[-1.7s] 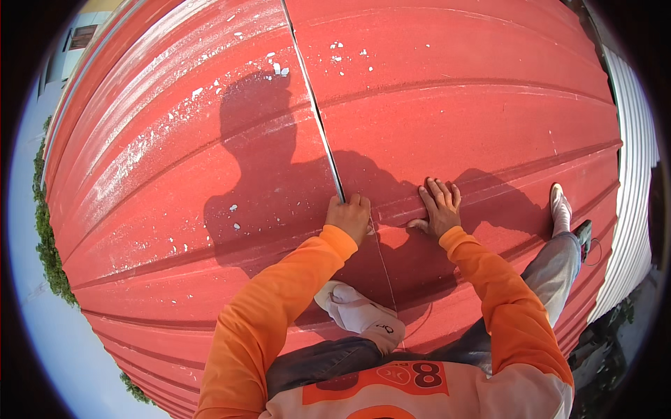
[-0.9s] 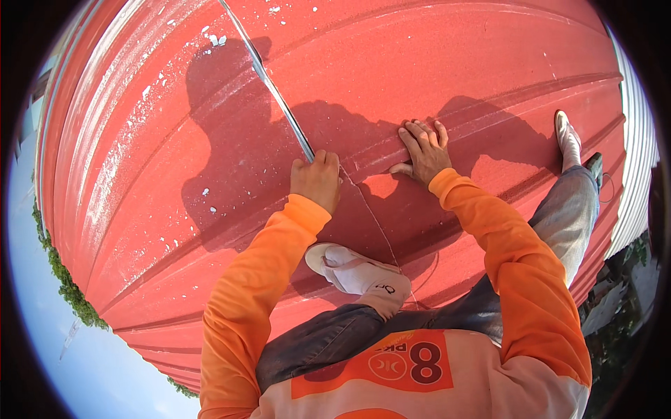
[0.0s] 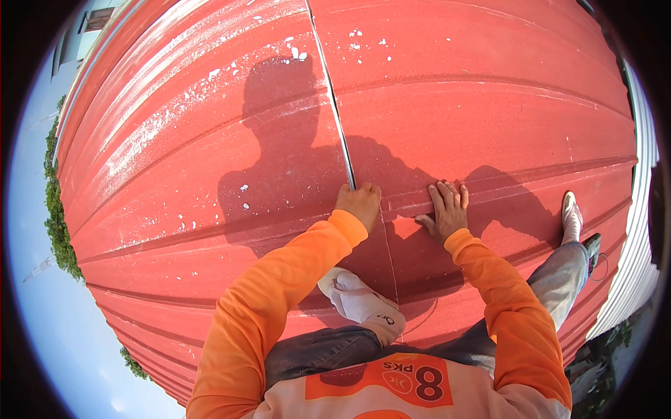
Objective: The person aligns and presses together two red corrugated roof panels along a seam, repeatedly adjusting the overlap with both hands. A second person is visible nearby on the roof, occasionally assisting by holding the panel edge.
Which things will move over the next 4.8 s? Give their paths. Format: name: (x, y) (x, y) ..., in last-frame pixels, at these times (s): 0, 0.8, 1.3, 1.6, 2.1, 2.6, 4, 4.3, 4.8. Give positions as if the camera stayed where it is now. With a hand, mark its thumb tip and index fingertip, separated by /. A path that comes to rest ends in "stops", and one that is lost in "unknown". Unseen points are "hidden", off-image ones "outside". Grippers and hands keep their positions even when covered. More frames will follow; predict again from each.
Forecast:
red corrugated roof panel: (482, 89) (469, 63) (477, 53) (474, 52) (469, 46) (471, 55) (477, 52) (477, 50) (473, 48)
left hand: (370, 211)/(368, 198) (379, 215)/(381, 193) (379, 207)/(380, 190) (380, 208)/(381, 194) (384, 205)/(384, 195) (384, 207)/(385, 191) stops
right hand: (416, 218)/(432, 187) (408, 107)/(409, 73) (406, 108)/(408, 76) (367, 97)/(362, 81) (375, 82)/(387, 82) (454, 187)/(464, 192) (361, 117)/(359, 84) (358, 115)/(360, 87) (356, 111)/(350, 86)

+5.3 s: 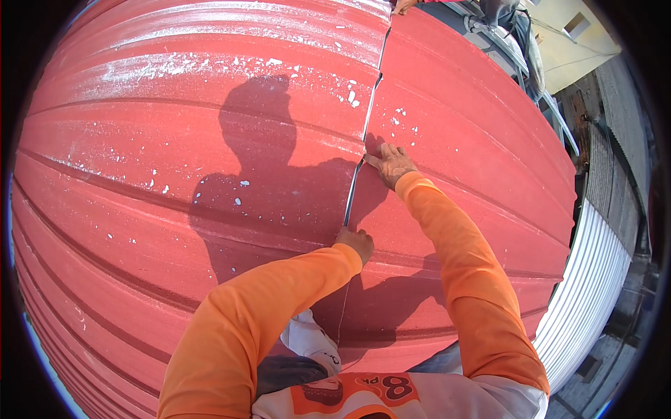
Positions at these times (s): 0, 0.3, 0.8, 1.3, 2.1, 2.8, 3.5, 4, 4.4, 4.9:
left hand: (354, 258)/(360, 243) (354, 259)/(359, 244) (345, 255)/(349, 241) (342, 257)/(346, 241) (345, 252)/(349, 241) stops
right hand: (381, 165)/(367, 156) (411, 219)/(415, 222) (400, 275)/(401, 278) (413, 268)/(414, 270) stops

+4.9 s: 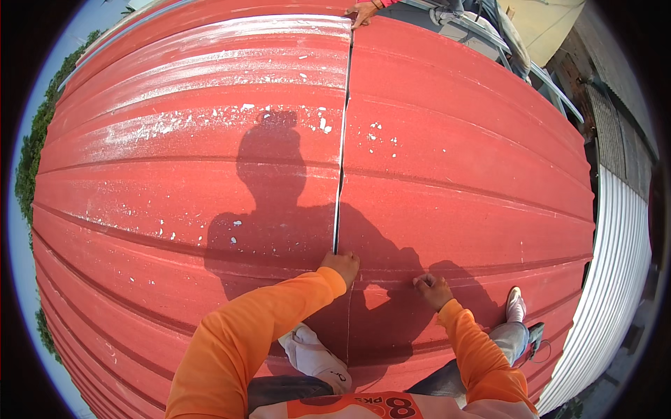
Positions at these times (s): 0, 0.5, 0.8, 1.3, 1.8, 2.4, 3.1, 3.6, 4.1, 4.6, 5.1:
red corrugated roof panel: (472, 169) (472, 168) (472, 168) (472, 167) (472, 167) (472, 166) (472, 168) (462, 193) (457, 202) (461, 183) (461, 183)
left hand: (346, 272)/(349, 263) (347, 271)/(349, 263) (347, 272)/(350, 260) (348, 271)/(350, 263) (347, 272)/(349, 263) (348, 271)/(349, 263) (346, 272)/(348, 264) (342, 279)/(344, 265) (339, 278)/(340, 265) (317, 210)/(302, 182) (317, 327)/(313, 317)

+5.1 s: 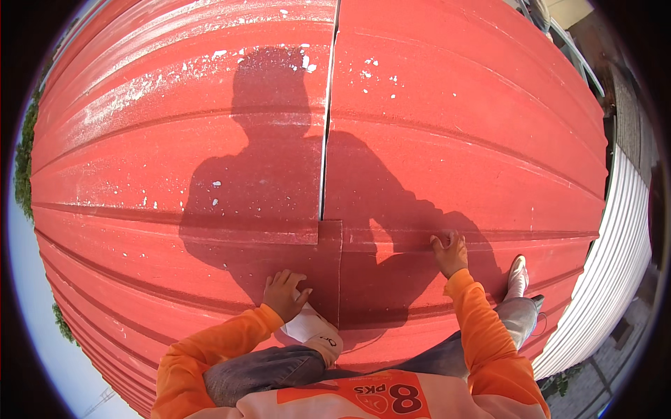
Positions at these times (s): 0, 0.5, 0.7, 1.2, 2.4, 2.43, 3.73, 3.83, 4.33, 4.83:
red corrugated roof panel: (477, 131) (477, 131) (477, 131) (477, 131) (477, 131) (477, 131) (477, 131) (477, 131) (477, 156) (505, 158)
left hand: (306, 290)/(301, 279) (272, 256)/(248, 262) (268, 249)/(244, 260) (234, 249)/(234, 255) (285, 242)/(257, 251) (285, 242)/(257, 251) (286, 241)/(259, 252) (286, 241)/(258, 252) (271, 239)/(246, 250) (248, 229)/(237, 237)
right hand: (432, 239)/(446, 232) (441, 268)/(452, 255) (448, 283)/(455, 273) (464, 296)/(465, 293) unknown

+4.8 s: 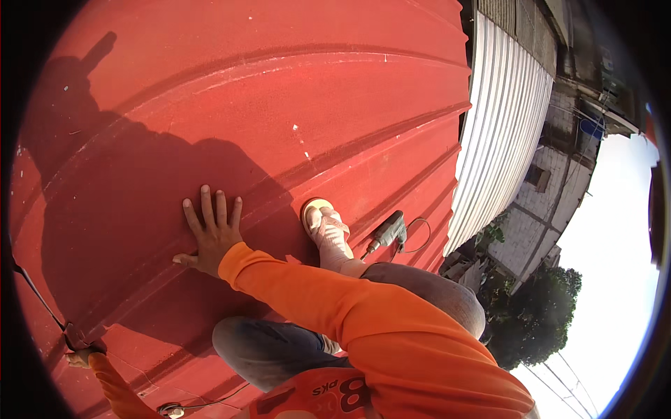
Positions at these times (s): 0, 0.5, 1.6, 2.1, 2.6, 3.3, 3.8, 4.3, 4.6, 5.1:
red corrugated roof panel: (231, 73) (240, 67) (222, 63) (213, 65) (220, 51) (145, 73) (130, 87) (148, 56) (158, 42) (155, 47)
left hand: (66, 343)/(71, 347) (62, 341)/(69, 343) (63, 345)/(72, 344) (63, 342)/(70, 341) (71, 341)/(72, 345) (199, 318)/(186, 327) (197, 319)/(184, 329) (194, 319)/(181, 330) (195, 323)/(182, 334) (197, 326)/(184, 337)

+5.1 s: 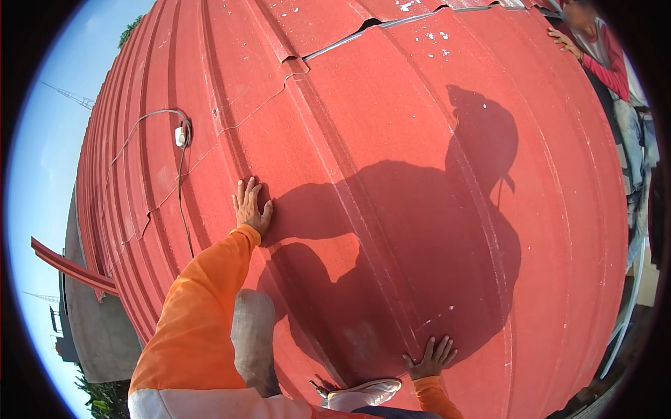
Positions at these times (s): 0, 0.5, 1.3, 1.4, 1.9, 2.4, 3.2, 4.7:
red corrugated roof panel: (508, 183) (508, 192) (485, 169) (472, 167) (462, 145) (472, 156) (508, 180) (507, 206)
left hand: (268, 203)/(260, 186) (273, 197)/(264, 180) (279, 197)/(270, 181) (279, 200)/(270, 183) (283, 211)/(276, 194) (286, 216)/(281, 199) (278, 202)/(272, 184) (395, 298)/(407, 290)
right hand: (404, 357)/(434, 338) (408, 351)/(438, 333) (413, 342)/(445, 324) (408, 304)/(435, 284) (294, 71)/(312, 48) (302, 69)/(313, 52) (434, 356)/(465, 344) (418, 369)/(442, 366)

